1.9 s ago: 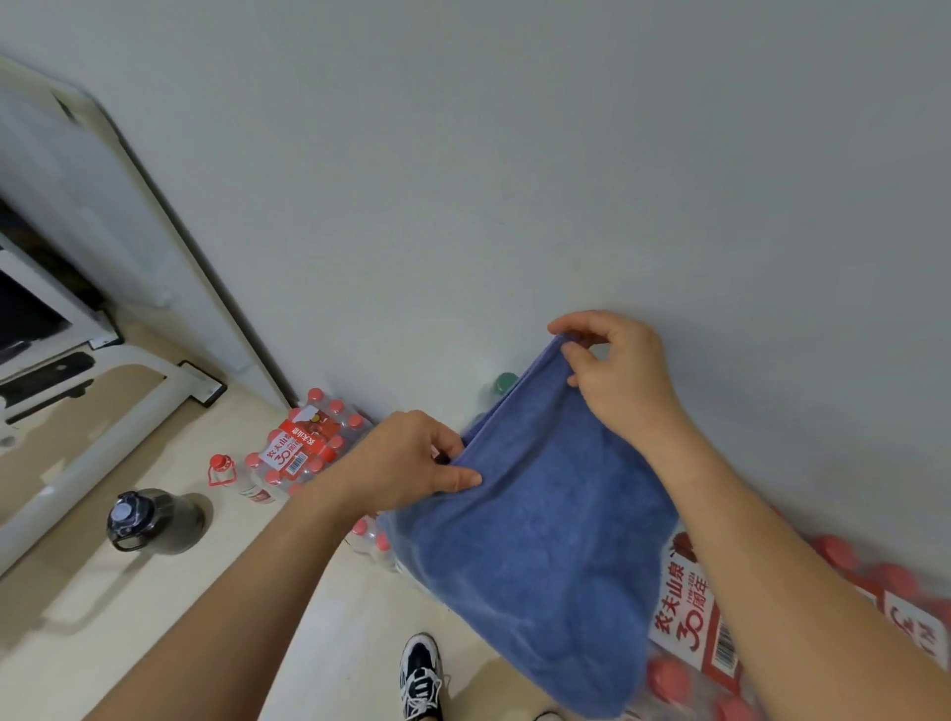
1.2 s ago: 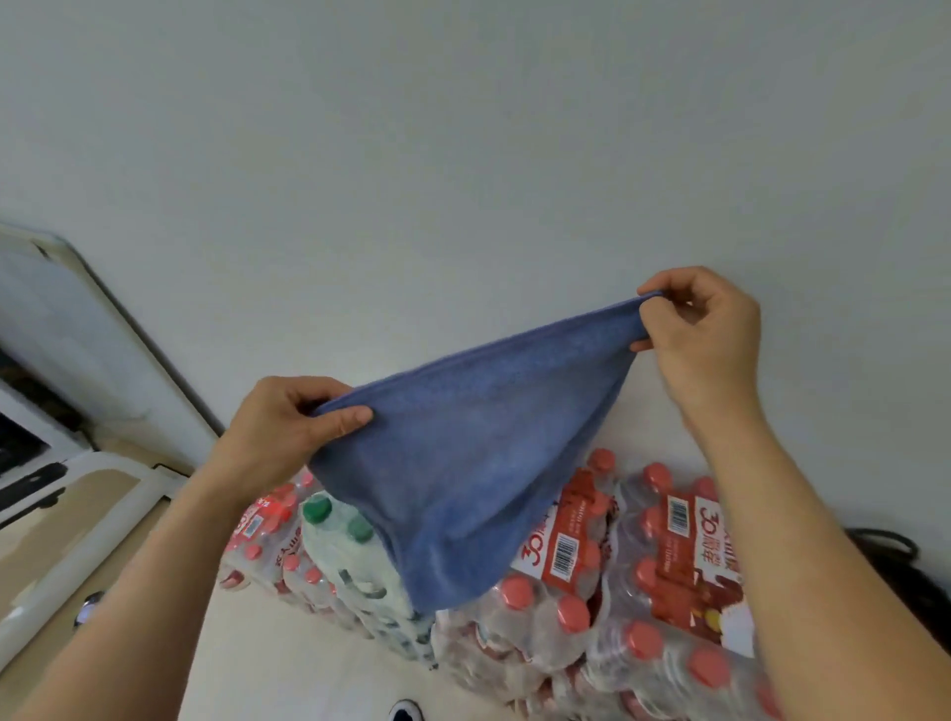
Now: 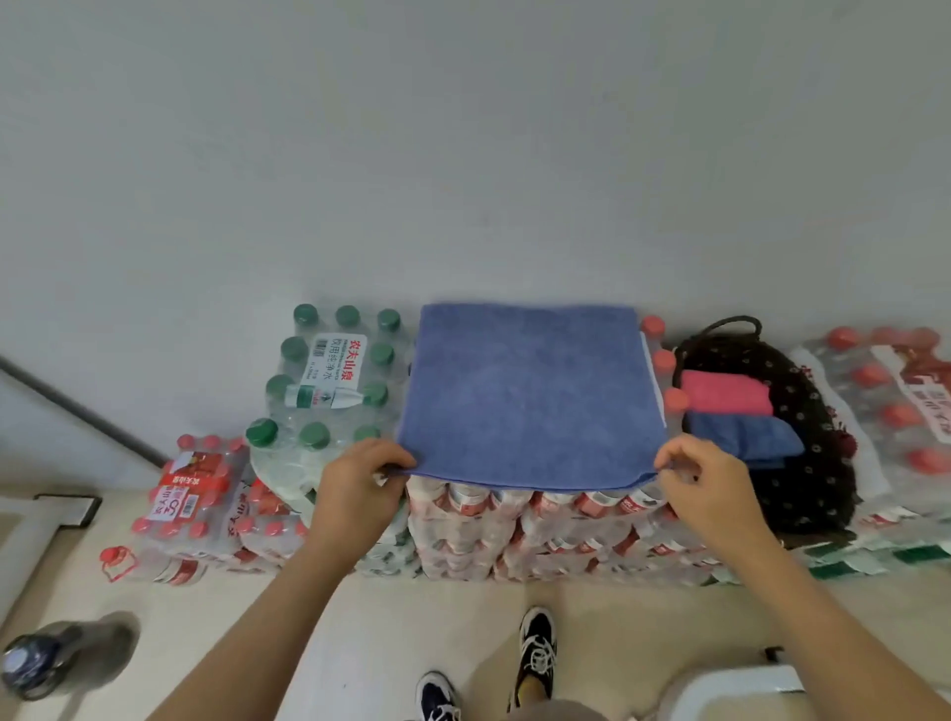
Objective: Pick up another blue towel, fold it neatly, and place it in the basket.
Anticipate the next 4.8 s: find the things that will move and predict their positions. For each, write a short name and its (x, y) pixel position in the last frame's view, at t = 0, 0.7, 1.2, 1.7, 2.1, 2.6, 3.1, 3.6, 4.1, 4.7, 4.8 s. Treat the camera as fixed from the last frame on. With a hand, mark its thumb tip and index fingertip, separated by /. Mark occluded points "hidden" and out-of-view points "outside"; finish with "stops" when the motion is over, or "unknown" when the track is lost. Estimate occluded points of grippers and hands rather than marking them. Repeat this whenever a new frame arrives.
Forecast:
blue towel: (530, 395) (526, 393) (524, 395) (526, 401) (524, 403) (529, 434) (539, 381) stops
left hand: (401, 480)/(414, 467) (411, 460)/(412, 470) (405, 462)/(404, 471) (395, 473)/(404, 464) (395, 494)/(413, 471) (396, 523)/(402, 519) (418, 330)/(424, 332) (436, 312)/(426, 316) (493, 334)/(487, 321) (464, 359)/(429, 330) (464, 358)/(436, 327)
right hand: (665, 478)/(658, 476) (637, 479)/(648, 470) (640, 477)/(644, 480) (649, 502)/(663, 499) (661, 518)/(633, 491) (668, 553)/(670, 553) (660, 362)/(654, 353) (649, 351)/(644, 337) (590, 349)/(594, 313) (601, 375)/(642, 340) (610, 375)/(652, 328)

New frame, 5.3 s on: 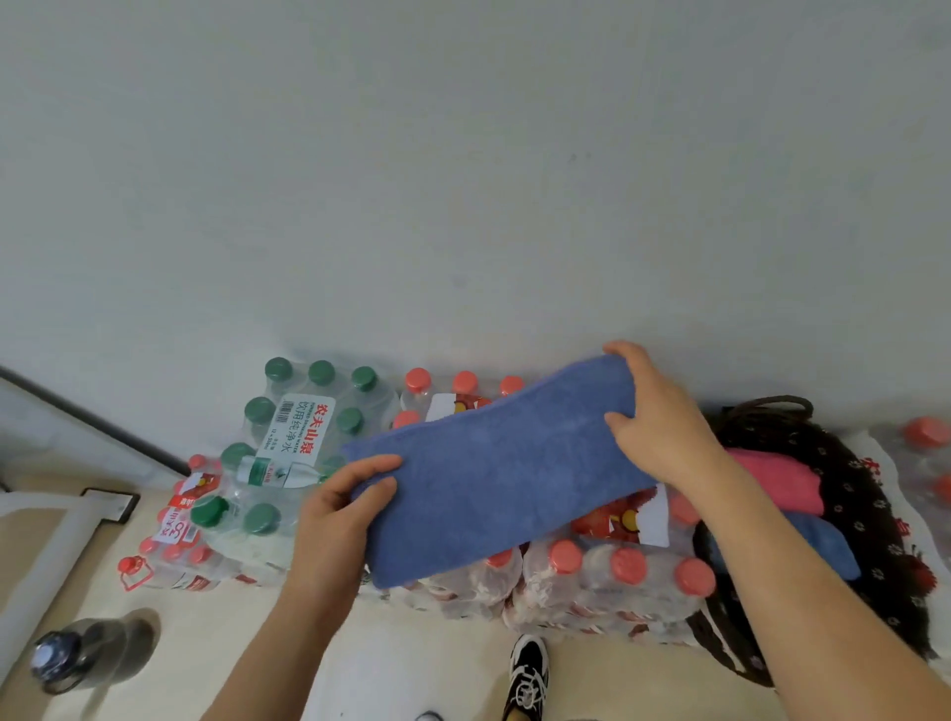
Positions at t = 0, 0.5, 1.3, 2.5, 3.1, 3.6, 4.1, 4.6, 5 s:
blue towel: (505, 473) (430, 478) (426, 488) (446, 480) (451, 483) (448, 480) (452, 480) (453, 462) (444, 404)
left hand: (397, 486)/(402, 468) (422, 610)/(426, 551) (420, 595)/(416, 600) (409, 432)/(399, 442) (411, 440)/(395, 456) (411, 410)/(393, 424) (421, 410)/(425, 378) (434, 420)/(425, 399) (387, 429)/(397, 425)
right hand: (612, 412)/(606, 342) (417, 484)/(410, 435) (458, 598)/(434, 538) (492, 411)/(500, 399) (492, 431)/(490, 411) (495, 404)/(498, 406) (489, 412)/(505, 391) (491, 414)/(493, 401) (508, 443)/(496, 429)

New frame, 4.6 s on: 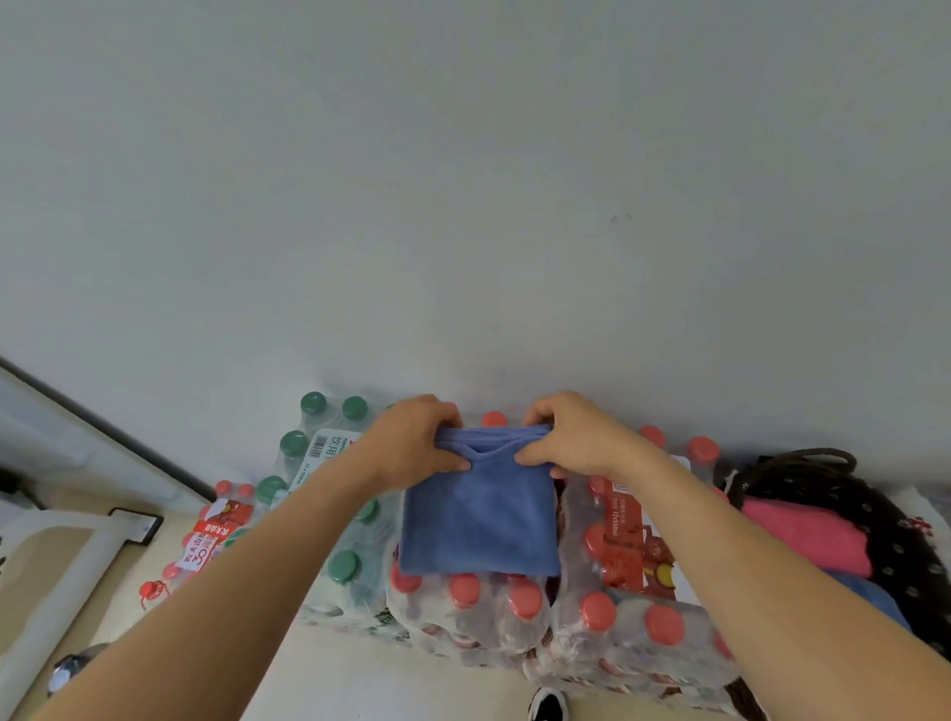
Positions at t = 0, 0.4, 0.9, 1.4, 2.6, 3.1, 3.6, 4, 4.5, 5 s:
blue towel: (481, 505) (477, 449) (489, 514) (476, 491) (470, 511) (477, 496) (476, 491) (484, 496) (488, 496) (441, 569)
left hand: (463, 462)/(454, 439) (419, 472)/(430, 469) (500, 521)/(496, 476) (490, 588)/(495, 539) (450, 498)/(438, 512) (446, 467)/(434, 480) (443, 458)/(428, 455) (441, 503)/(452, 488) (452, 505)/(459, 468) (415, 589)/(414, 578)
right hand: (521, 458)/(523, 444) (539, 490)/(528, 476) (503, 488)/(491, 458) (510, 526)/(500, 506) (510, 494)/(507, 485) (504, 462)/(495, 470) (499, 449)/(512, 461) (497, 460)/(515, 472) (504, 462)/(507, 448) (500, 603)/(518, 540)

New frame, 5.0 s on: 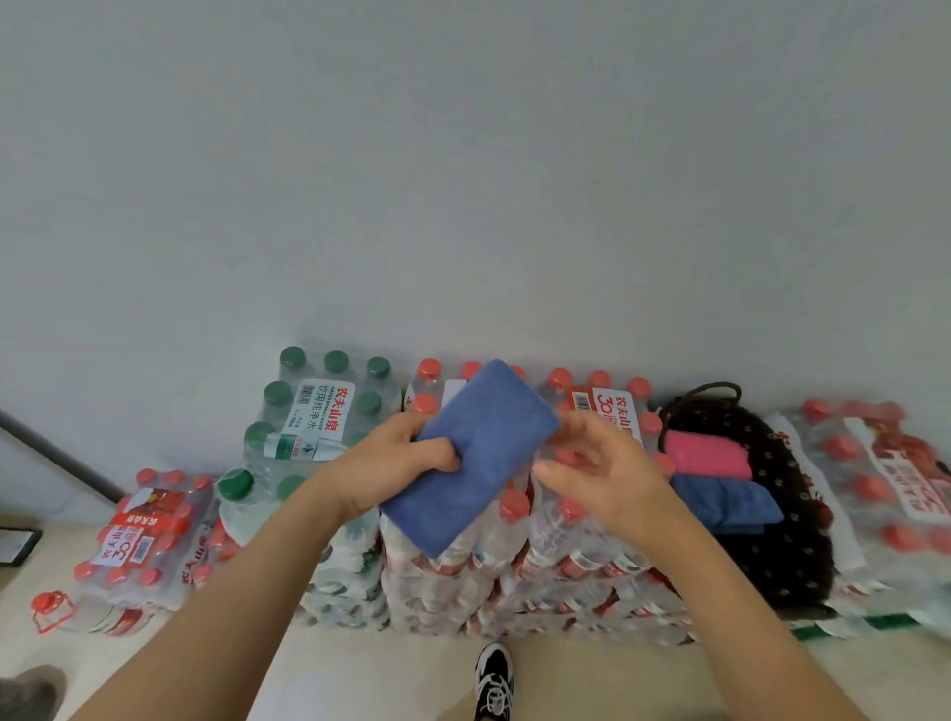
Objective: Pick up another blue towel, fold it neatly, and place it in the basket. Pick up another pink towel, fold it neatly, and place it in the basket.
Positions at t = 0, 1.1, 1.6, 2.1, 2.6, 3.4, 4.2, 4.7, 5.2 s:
blue towel: (473, 455) (792, 550) (757, 550) (743, 552) (755, 562) (777, 559) (785, 556) stops
left hand: (458, 467)/(444, 471) (745, 549)/(734, 516) (720, 531)/(704, 511) (723, 536)/(713, 493) (738, 564)/(727, 495) (746, 577)/(758, 507) (759, 560)/(765, 511) (725, 512)/(725, 500) (483, 486)/(521, 473)
right hand: (531, 465)/(535, 426) (816, 550)/(830, 539) (774, 550)/(784, 532) (762, 553)/(770, 533) (767, 548)/(758, 536) (791, 600)/(796, 599) (804, 590)/(800, 562) (821, 580)/(837, 559) (565, 445)/(551, 408)

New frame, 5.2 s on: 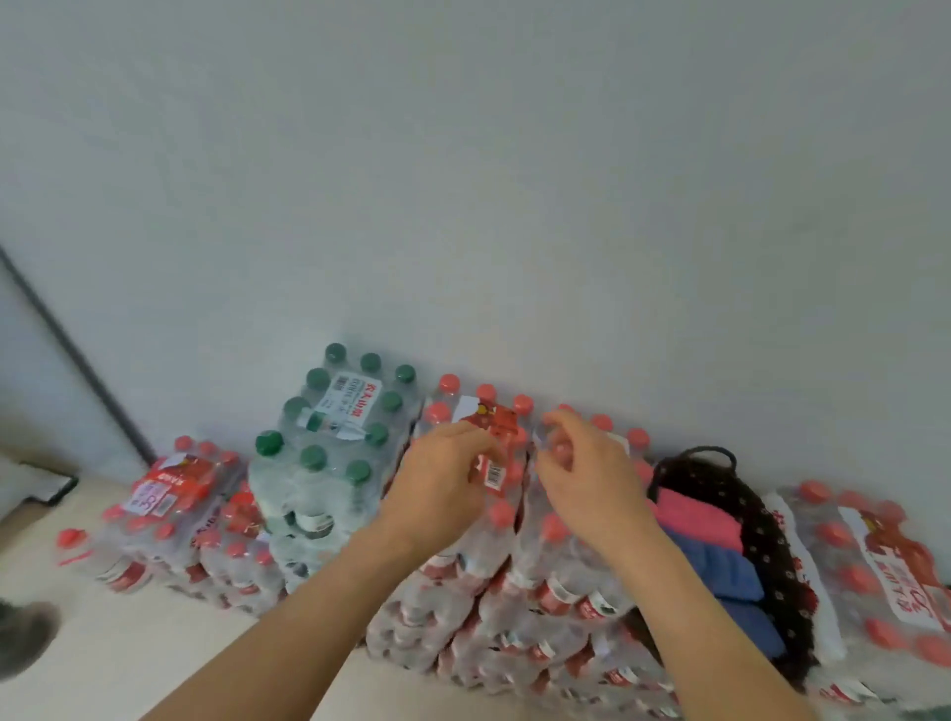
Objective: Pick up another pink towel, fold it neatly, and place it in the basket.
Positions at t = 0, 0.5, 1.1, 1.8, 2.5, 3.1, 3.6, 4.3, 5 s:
pink towel: hidden hidden hidden hidden hidden outside outside (187, 452) (455, 403)
left hand: (466, 468)/(500, 465) outside outside unknown
right hand: (541, 447)/(536, 415) outside outside unknown

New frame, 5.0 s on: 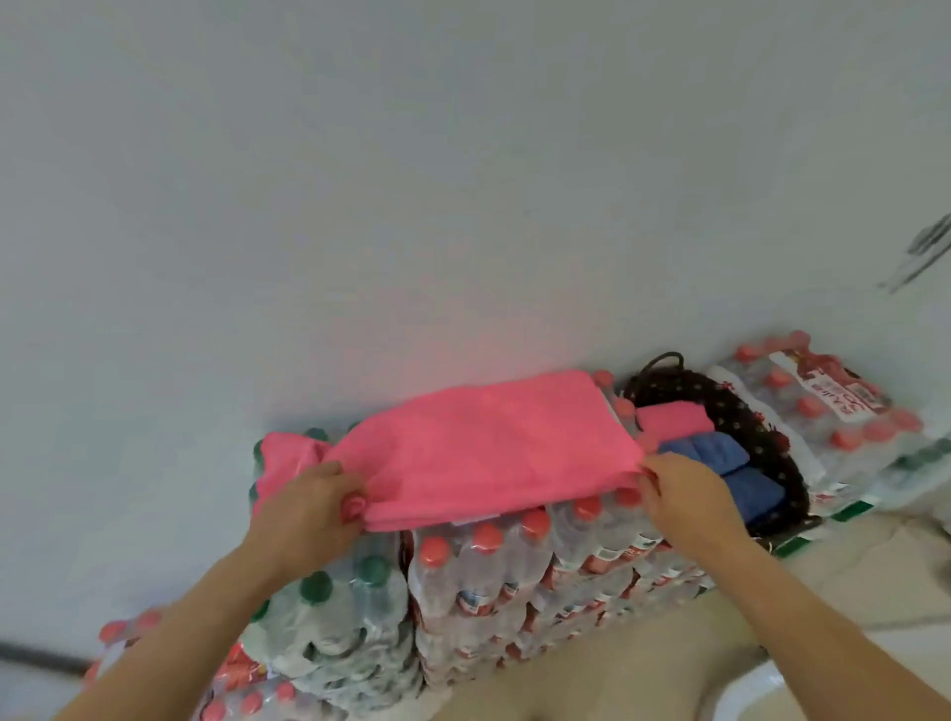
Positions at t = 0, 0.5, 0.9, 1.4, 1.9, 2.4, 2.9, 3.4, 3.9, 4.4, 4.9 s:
pink towel: (461, 450) (518, 462) (495, 449) (517, 421) (531, 442) (531, 442) (486, 448) (427, 454) (424, 445) (407, 450) (420, 463)
left hand: (364, 515)/(352, 520) (483, 480)/(474, 489) (569, 381)/(567, 372) (587, 366)/(579, 368) (610, 406)/(609, 393) (441, 413)/(448, 405) (300, 475)/(312, 476) (269, 496)/(271, 463) (243, 478)/(259, 439) (254, 452)/(230, 396) (283, 552)/(265, 509)
right hand: (645, 480)/(648, 495) (628, 435)/(646, 450) (610, 434)/(632, 443) (632, 427)/(645, 438) (660, 416)/(657, 399) (583, 405)/(577, 393) (369, 428)/(359, 412) (346, 444)/(339, 444) (341, 456)/(324, 421) (305, 482)/(292, 444) (300, 502)/(294, 469)

